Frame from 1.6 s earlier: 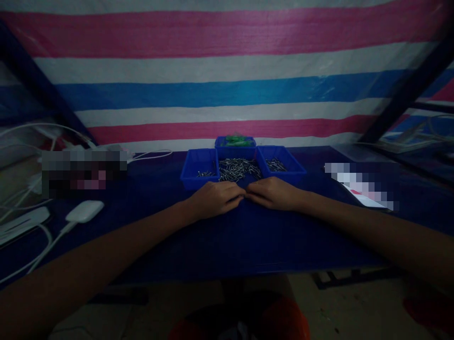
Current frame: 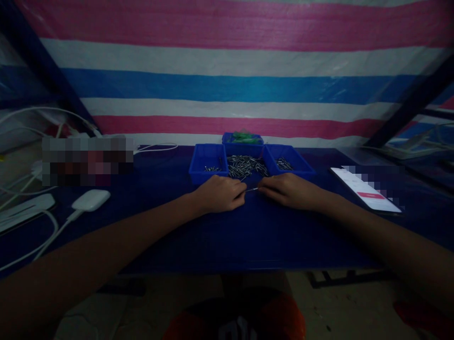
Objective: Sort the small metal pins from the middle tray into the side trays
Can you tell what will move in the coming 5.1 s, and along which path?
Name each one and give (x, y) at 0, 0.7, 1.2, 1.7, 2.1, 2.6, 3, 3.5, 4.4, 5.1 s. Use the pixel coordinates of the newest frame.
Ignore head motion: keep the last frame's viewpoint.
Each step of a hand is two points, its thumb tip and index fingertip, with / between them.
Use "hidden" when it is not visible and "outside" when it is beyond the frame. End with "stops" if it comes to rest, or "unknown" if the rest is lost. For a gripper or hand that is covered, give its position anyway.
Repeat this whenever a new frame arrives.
left hand: (243, 195)/(238, 195) (247, 194)/(242, 192) (250, 198)/(253, 194) (247, 196)/(245, 193) (249, 192)/(241, 191) (245, 192)/(239, 192) (245, 194)/(240, 194) (245, 197)/(239, 196) (247, 191)/(235, 191) (244, 192)/(237, 192)

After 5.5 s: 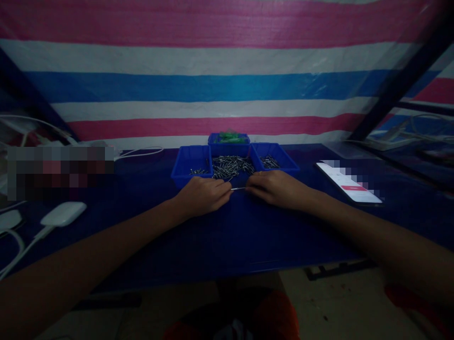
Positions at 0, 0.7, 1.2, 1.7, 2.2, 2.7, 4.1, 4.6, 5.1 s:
small metal pin: (238, 189) (238, 187) (236, 186) (241, 160) (246, 158) (245, 157) hidden hidden hidden
small metal pin: hidden hidden hidden hidden hidden hidden (233, 184) (239, 191) (240, 196)
left hand: (230, 193)/(223, 195) (231, 192)/(222, 194) (230, 191)/(222, 191) (228, 193)/(226, 189) (230, 193)/(228, 187) (229, 194)/(231, 188) (229, 197)/(233, 192) (232, 202)/(234, 199) (233, 202)/(235, 198)
right hand: (249, 191)/(251, 194) (247, 192)/(249, 193) (250, 196)/(244, 196) (252, 187)/(241, 170) (255, 190)/(244, 166) (255, 191)/(243, 167) (270, 165)/(271, 145) (249, 196)/(242, 190) (246, 197)/(244, 197)

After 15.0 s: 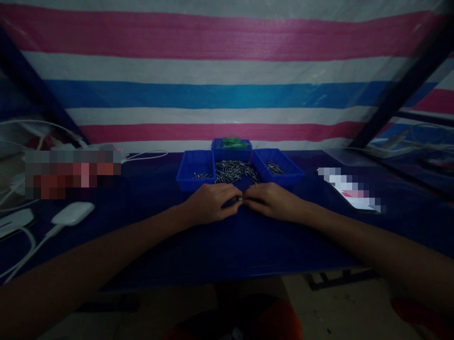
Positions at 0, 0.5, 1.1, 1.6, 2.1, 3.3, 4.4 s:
small metal pin: (240, 199) (238, 198) (241, 198) (214, 163) hidden hidden hidden
left hand: (239, 204)/(240, 200) (234, 203)/(235, 201) (237, 202)/(237, 198) (212, 167)/(214, 162) (231, 207)/(226, 207) (232, 203)/(228, 201) (231, 200)/(228, 200)
right hand: (245, 203)/(245, 205) (246, 200)/(243, 200) (247, 202)/(245, 204) (245, 203)/(239, 200) (240, 192)/(231, 189) (249, 197)/(241, 197) (246, 199)/(248, 202)

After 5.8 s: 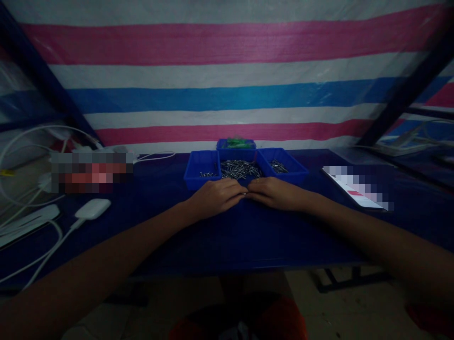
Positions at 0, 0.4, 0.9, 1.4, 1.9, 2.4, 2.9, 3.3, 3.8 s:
left hand: (244, 197)/(246, 194) (239, 200)/(238, 197) (241, 201)/(237, 199) (235, 195)/(232, 197) (238, 195)/(233, 196) (235, 197)/(231, 198) (236, 199)/(232, 199) (237, 196)/(231, 197) (242, 195)/(243, 190)

